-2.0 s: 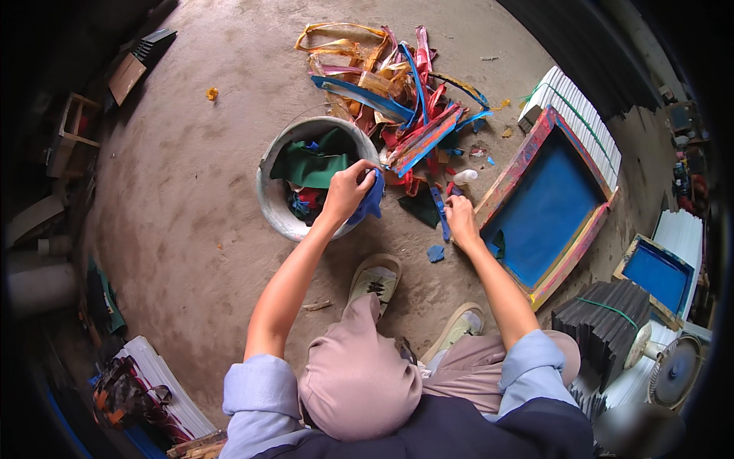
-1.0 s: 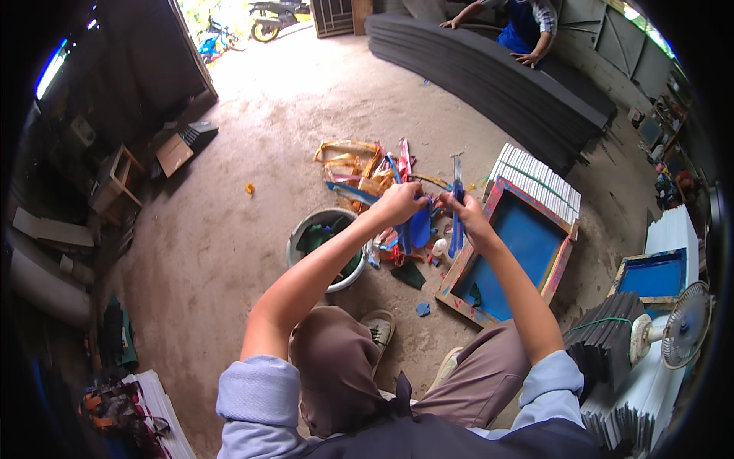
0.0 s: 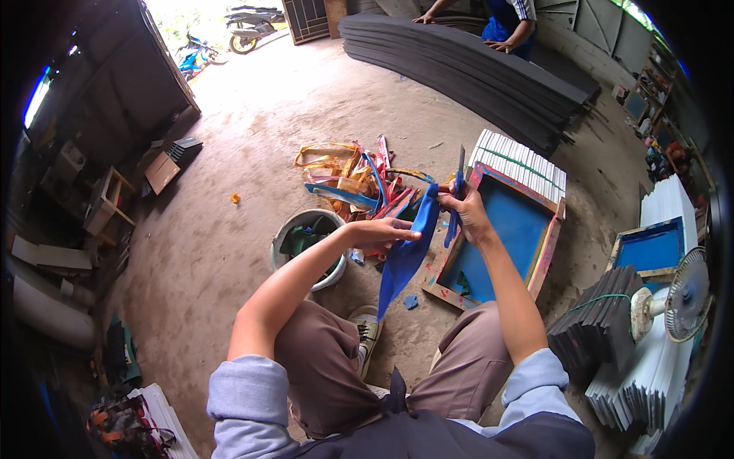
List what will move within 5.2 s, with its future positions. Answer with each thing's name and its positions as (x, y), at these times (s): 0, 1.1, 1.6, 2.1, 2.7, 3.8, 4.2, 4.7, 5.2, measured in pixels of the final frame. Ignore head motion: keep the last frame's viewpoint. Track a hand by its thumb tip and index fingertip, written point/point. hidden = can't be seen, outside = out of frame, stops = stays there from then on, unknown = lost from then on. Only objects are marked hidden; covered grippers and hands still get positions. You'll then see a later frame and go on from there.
large blue cloth scrap: (408, 252) (416, 213) (383, 217) (388, 218) (381, 226) (353, 225) (316, 223) (327, 251) (327, 251)
small blue cloth piece: hidden hidden hidden hidden hidden (356, 180) (309, 171) (355, 217) (400, 234)
blue utility knife: (456, 195) (458, 198) (430, 191) (410, 198) (398, 209) (418, 233) (416, 237) (423, 270) (394, 288)
left hand: (420, 238)/(419, 235) (406, 200)/(410, 192) (393, 196)/(399, 180) (389, 200)/(398, 183) (375, 197)/(392, 191) (342, 196)/(354, 176) (299, 182)/(304, 159) (357, 223)/(353, 215) (401, 239)/(403, 220)
right hand: (438, 197)/(448, 188) (443, 196)/(451, 188) (430, 204)/(437, 191) (420, 212)/(414, 200) (402, 222)/(401, 212) (422, 238)/(425, 231) (419, 244)/(424, 236) (413, 264)/(421, 254) (409, 224)/(398, 235)

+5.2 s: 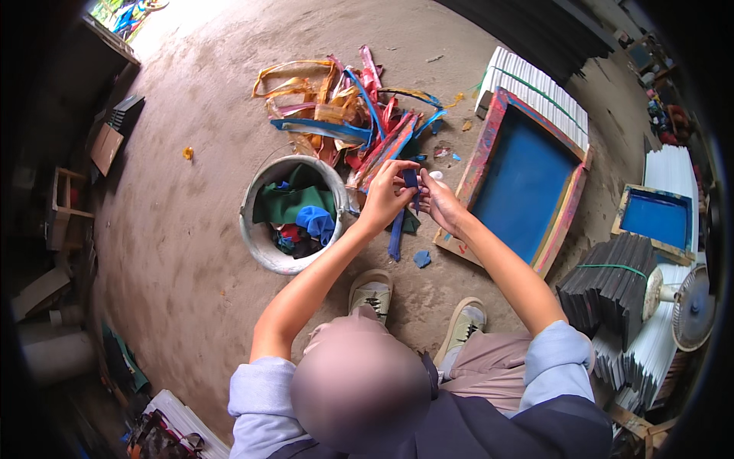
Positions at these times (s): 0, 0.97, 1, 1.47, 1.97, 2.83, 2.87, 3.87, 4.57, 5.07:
small blue cloth piece: (411, 181) (542, 210) (543, 211) (548, 179) (488, 166) (553, 163) (552, 162) (528, 222) (508, 199) (493, 216)
left hand: (413, 191)/(416, 165) (474, 178)/(468, 162) (471, 176)/(464, 158) (473, 162)/(465, 139) stops
right hand: (422, 169)/(405, 179) (536, 207)/(537, 206) (536, 208)/(537, 207) (521, 188)/(534, 178) (479, 187)/(485, 169) (537, 175)/(551, 164) (536, 174)/(551, 163) (507, 237)/(525, 220) (507, 218)/(511, 199) (494, 234)/(494, 215)

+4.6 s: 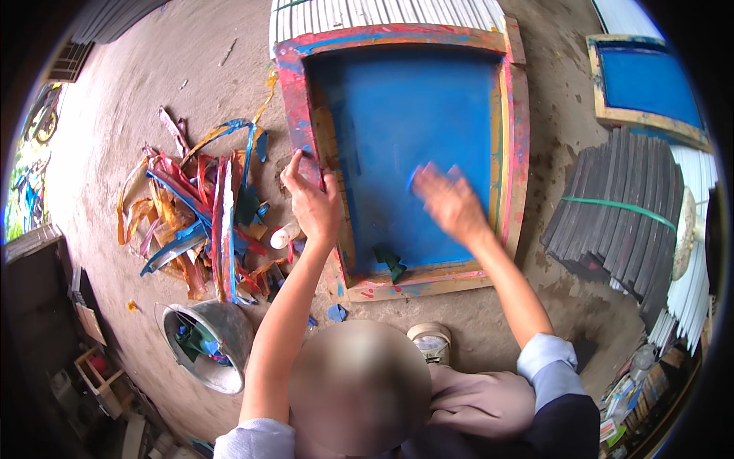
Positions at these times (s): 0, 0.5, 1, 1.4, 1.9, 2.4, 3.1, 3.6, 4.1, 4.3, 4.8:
small blue cloth piece: (416, 180) (406, 213) (378, 213) (470, 91) (396, 219) (445, 206) (446, 271) (355, 266) (349, 265) stops
paint-stained screen printing frame with blue mesh: (411, 158) (414, 157) (418, 157) (432, 137) (412, 131) (410, 134) (416, 142) stops
small dark green cloth piece: (389, 262) (389, 262) (389, 262) (389, 262) (389, 262) (389, 262) (389, 262) (393, 220) (454, 189) (454, 188) (461, 169)
left hand: (330, 172)/(299, 151) (332, 172)/(300, 150) (334, 171)/(302, 153) (337, 138)/(299, 122) (327, 131)/(304, 123) (330, 147)/(306, 111) (449, 243)/(440, 219) (356, 260)/(351, 240) (353, 197)/(357, 194) stops
right hand: (432, 200)/(423, 175) (423, 228)/(409, 208) (396, 239)/(379, 213) (459, 124)/(471, 91) (421, 227)/(402, 213) (464, 223)/(445, 203) (471, 221)/(473, 213) (396, 224)/(404, 211) (457, 188)/(467, 175) (449, 188)/(459, 181) (456, 173)/(454, 177)

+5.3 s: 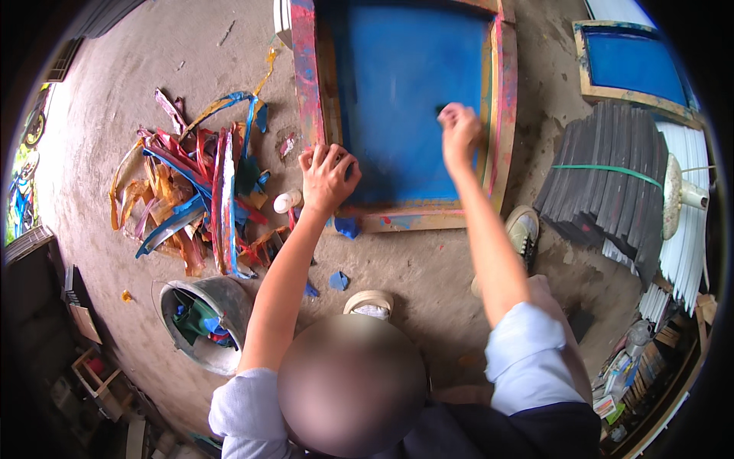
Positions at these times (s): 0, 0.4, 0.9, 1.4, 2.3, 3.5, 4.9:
small dark green cloth piece: (443, 111) (447, 104) (454, 110) (453, 149) (456, 76) (449, 161) (443, 182)
right hand: (433, 123)/(432, 125) (447, 110)/(444, 109) (453, 113)/(455, 112) (456, 147)/(458, 146) (464, 80)/(461, 77) (457, 161)/(455, 157) (448, 183)/(449, 181)

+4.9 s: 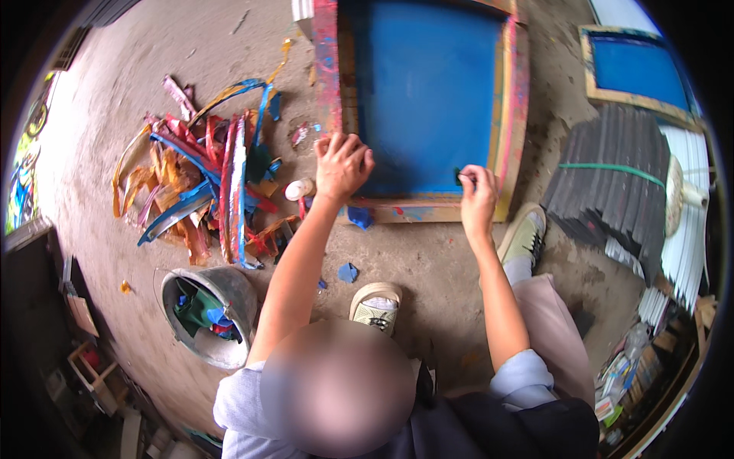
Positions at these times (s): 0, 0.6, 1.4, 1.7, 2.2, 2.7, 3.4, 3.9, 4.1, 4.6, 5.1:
small blue cloth piece: (360, 217) (360, 217) (360, 217) (365, 215) (327, 227) (331, 228) (337, 231) (335, 228) (333, 228) (334, 237) (334, 237)
small dark green cloth piece: (460, 177) (493, 214) (383, 216) (422, 205) (374, 197) (484, 169) (449, 194) (378, 186) (377, 189) (430, 194) (486, 203)
left hand: (370, 151)/(365, 153) (368, 151)/(364, 150) (369, 165)/(366, 158) (366, 225)/(368, 201) (327, 229)/(323, 220) (344, 218)/(330, 193) (351, 224)/(335, 195) (350, 222)/(332, 193) (350, 221)/(329, 191) (324, 213)/(309, 195) (331, 214)/(325, 199)
right hand: (464, 178)/(465, 176) (496, 218)/(506, 209) (408, 240)/(394, 212) (433, 233)/(432, 203) (372, 218)/(358, 200) (486, 169)/(490, 162) (446, 207)/(442, 197) (361, 214)/(356, 202) (371, 217)/(364, 208) (350, 216)/(343, 212) (491, 200)/(487, 194)

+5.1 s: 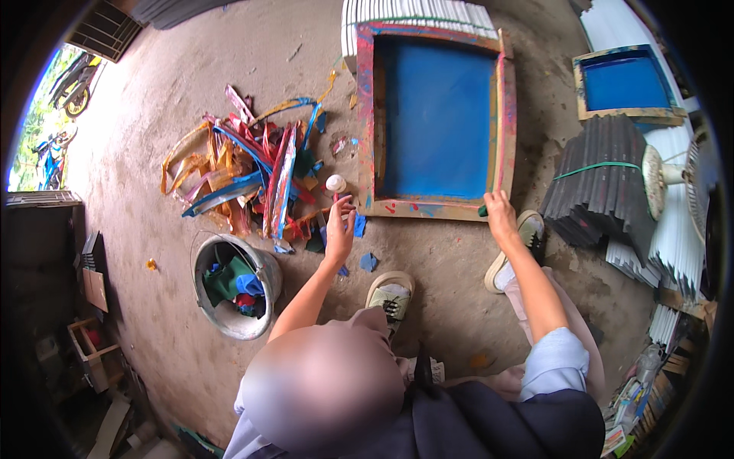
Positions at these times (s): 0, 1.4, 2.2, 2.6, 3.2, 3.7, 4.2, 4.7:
paint-stained screen printing frame with blue mesh: (436, 119) (428, 120) (484, 32) outside outside outside (498, 76) (496, 49)
small dark green cloth piece: (484, 210) (334, 243) (334, 243) hidden hidden hidden hidden hidden
left hand: (352, 210)/(349, 198) (371, 133)/(338, 116) (373, 36)/(335, 25) outside (472, 21)/(390, 11) (450, 55)/(412, 37) (491, 75)/(489, 65) (338, 35)/(325, 45)
right hand: (487, 205)/(482, 199) (487, 147)/(511, 135) (598, 85)/(610, 83) unknown

